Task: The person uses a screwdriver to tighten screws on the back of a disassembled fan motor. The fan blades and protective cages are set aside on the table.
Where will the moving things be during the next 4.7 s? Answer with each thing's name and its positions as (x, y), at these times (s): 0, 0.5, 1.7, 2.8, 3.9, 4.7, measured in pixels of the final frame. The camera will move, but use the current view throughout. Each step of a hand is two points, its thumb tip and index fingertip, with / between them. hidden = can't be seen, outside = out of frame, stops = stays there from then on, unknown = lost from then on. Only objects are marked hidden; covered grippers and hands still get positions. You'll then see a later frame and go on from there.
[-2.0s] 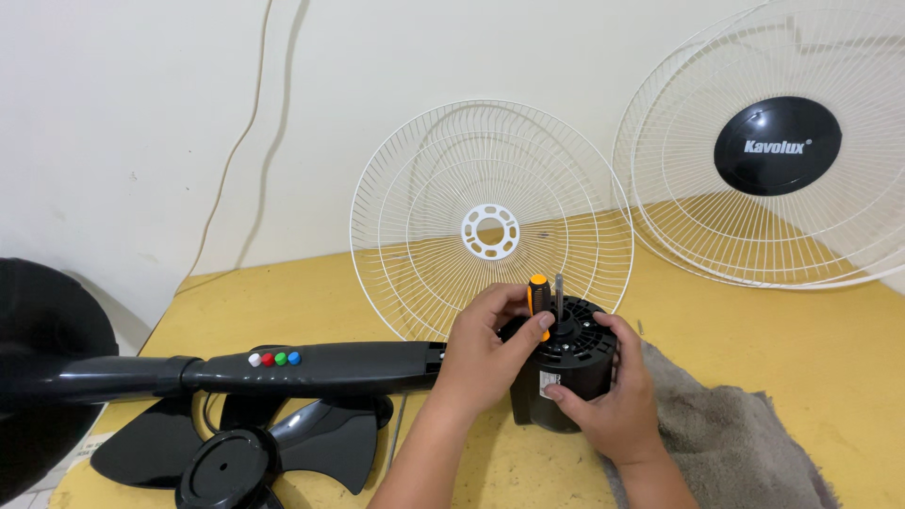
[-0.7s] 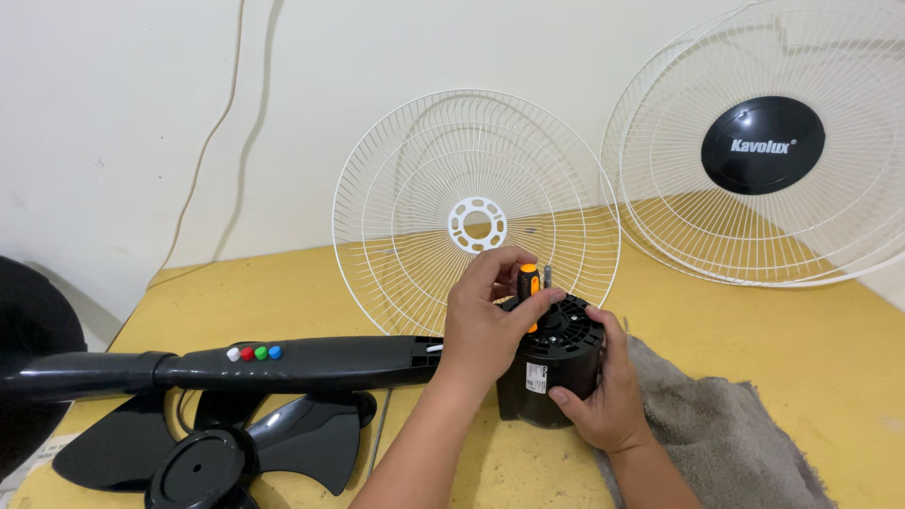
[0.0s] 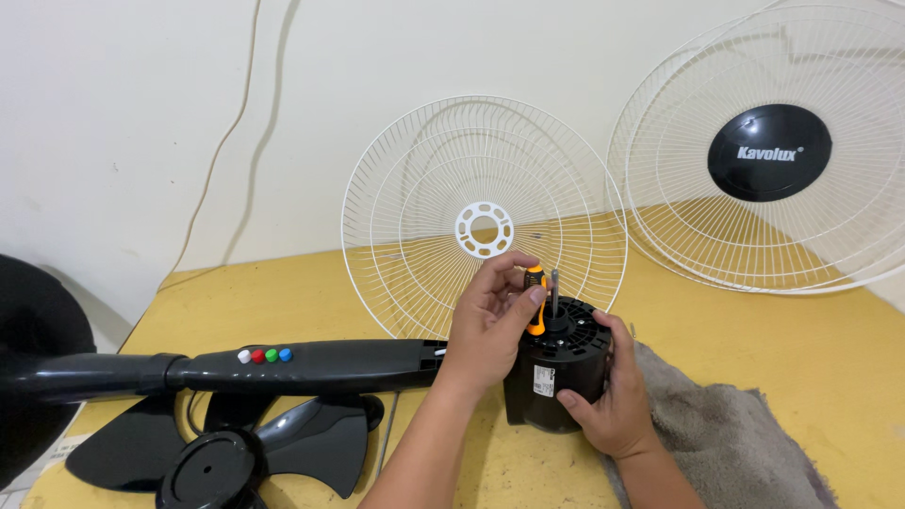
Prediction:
left hand: (545, 294)/(538, 263) (544, 297)/(539, 267) (556, 302)/(538, 264) (547, 301)/(538, 262) (555, 309)/(521, 308) (561, 314)/(526, 297)

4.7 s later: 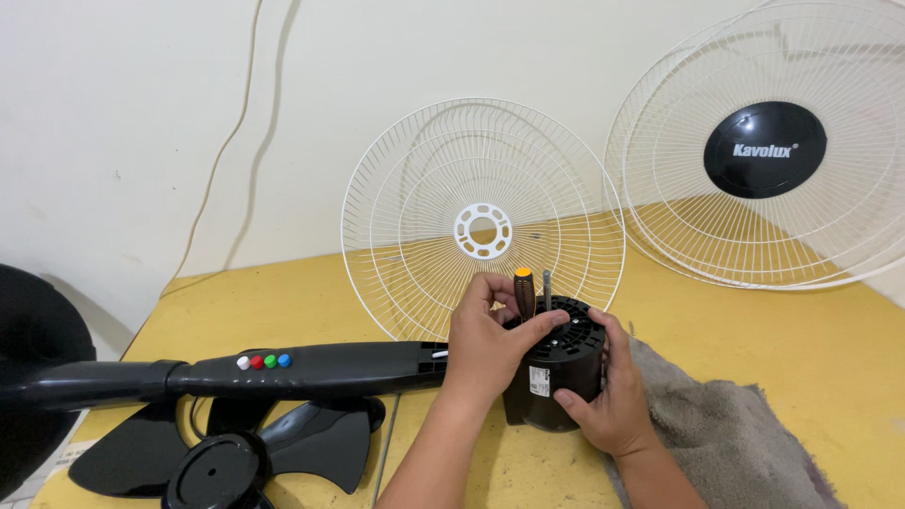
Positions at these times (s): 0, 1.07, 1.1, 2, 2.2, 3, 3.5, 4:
left hand: (557, 314)/(523, 297) (534, 293)/(530, 296) (535, 293)/(531, 296) (544, 311)/(528, 297) (540, 311)/(526, 306) (548, 287)/(528, 266) (545, 290)/(521, 270) (540, 296)/(509, 280)

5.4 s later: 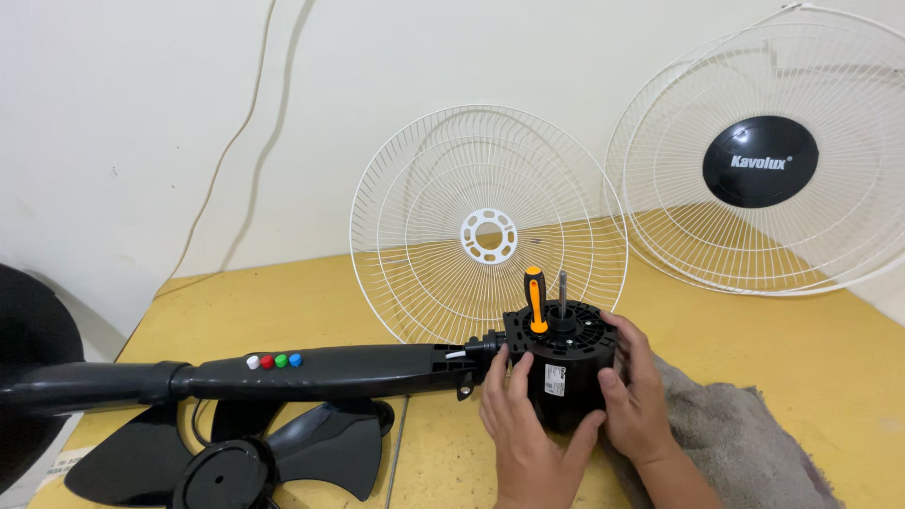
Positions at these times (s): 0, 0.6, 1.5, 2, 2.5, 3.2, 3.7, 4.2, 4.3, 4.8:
orange and black screwdriver: (536, 300) (536, 300) (540, 322) (536, 324) (536, 320) (553, 304) (547, 315) (531, 330) (538, 326) (541, 316)
black fan motor with attached stand: (564, 365) (552, 374) stops
right hand: (600, 367)/(608, 319) (553, 299)/(566, 248) (526, 321)/(522, 301) (505, 329)/(518, 295) (511, 329)/(541, 327) (524, 308)/(527, 289) (526, 328)/(524, 271) (517, 334)/(504, 286) (522, 316)/(513, 283) (521, 317)/(526, 272)

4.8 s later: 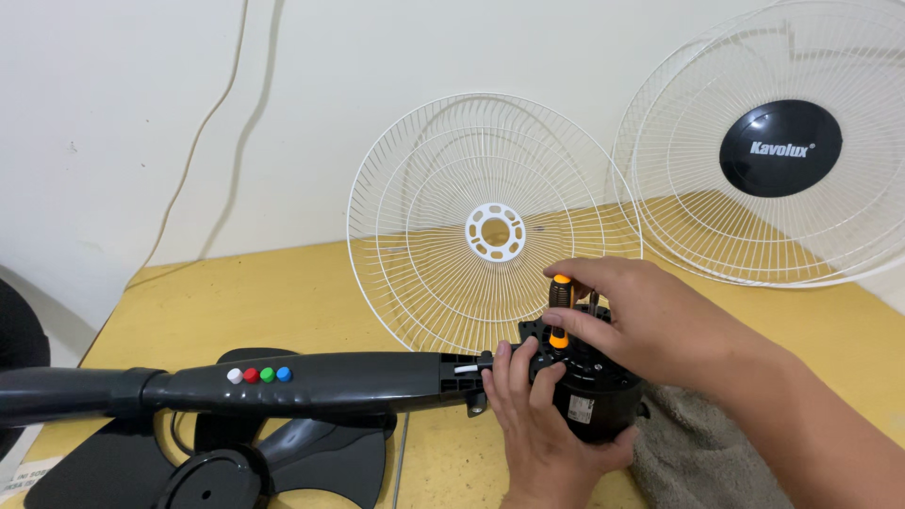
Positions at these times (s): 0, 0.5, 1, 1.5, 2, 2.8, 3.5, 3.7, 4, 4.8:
left hand: (629, 427)/(554, 364) (625, 416)/(562, 350) (626, 417)/(564, 350) (628, 418)/(560, 345) (627, 419)/(558, 344) (629, 418)/(553, 341) (631, 419)/(554, 344) (628, 418)/(552, 342) (627, 420)/(549, 341) (630, 415)/(540, 342)
right hand: (555, 320)/(554, 270) (547, 308)/(540, 265) (572, 303)/(559, 277) (575, 300)/(561, 283) (566, 304)/(552, 277) (569, 302)/(559, 277) (577, 301)/(560, 273) (573, 303)/(571, 281) (562, 309)/(572, 279) (561, 317)/(556, 279)

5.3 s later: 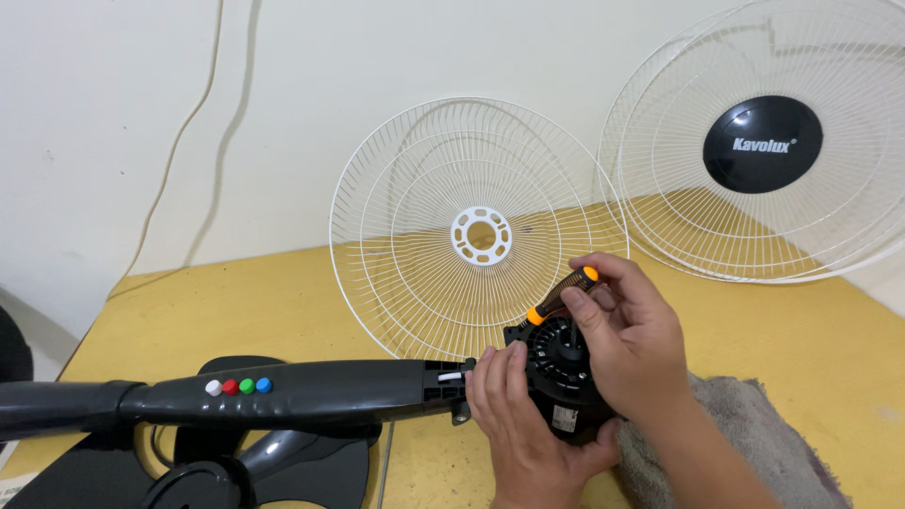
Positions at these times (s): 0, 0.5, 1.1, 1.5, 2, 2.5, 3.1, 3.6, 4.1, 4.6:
orange and black screwdriver: (561, 296) (544, 311) (546, 312) (544, 312) (546, 306) (542, 307) (548, 304) (547, 307) (556, 298) (550, 303)
right hand: (569, 293)/(573, 257) (541, 311)/(538, 271) (540, 316)/(545, 273) (539, 312)/(538, 275) (544, 296)/(539, 268) (532, 314)/(538, 273) (551, 305)/(544, 268) (536, 310)/(554, 278) (553, 300)/(560, 265) (544, 305)/(552, 265)

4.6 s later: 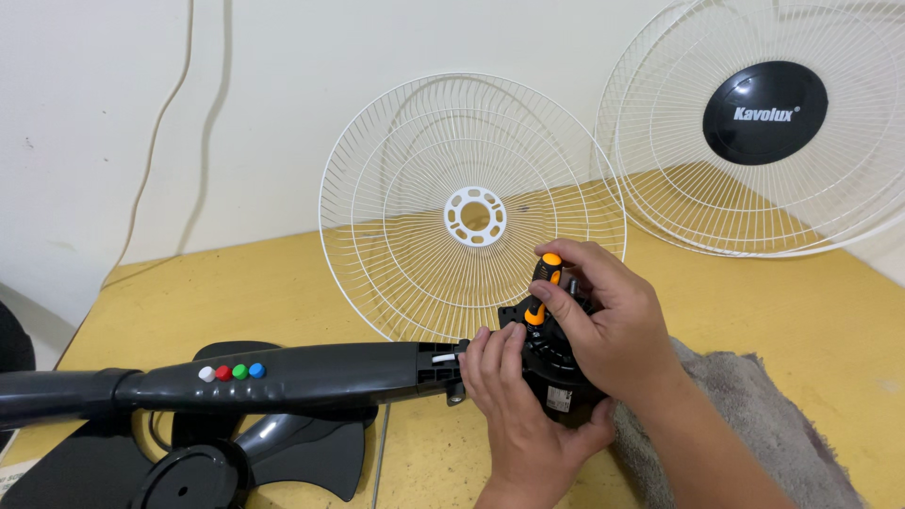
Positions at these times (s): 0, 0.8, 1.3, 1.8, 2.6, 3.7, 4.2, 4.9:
right hand: (537, 292)/(544, 250) (539, 290)/(532, 251) (538, 299)/(535, 251) (543, 283)/(554, 238) (544, 284)/(556, 251) (546, 293)/(533, 239) (546, 280)/(529, 256) (536, 294)/(547, 274)

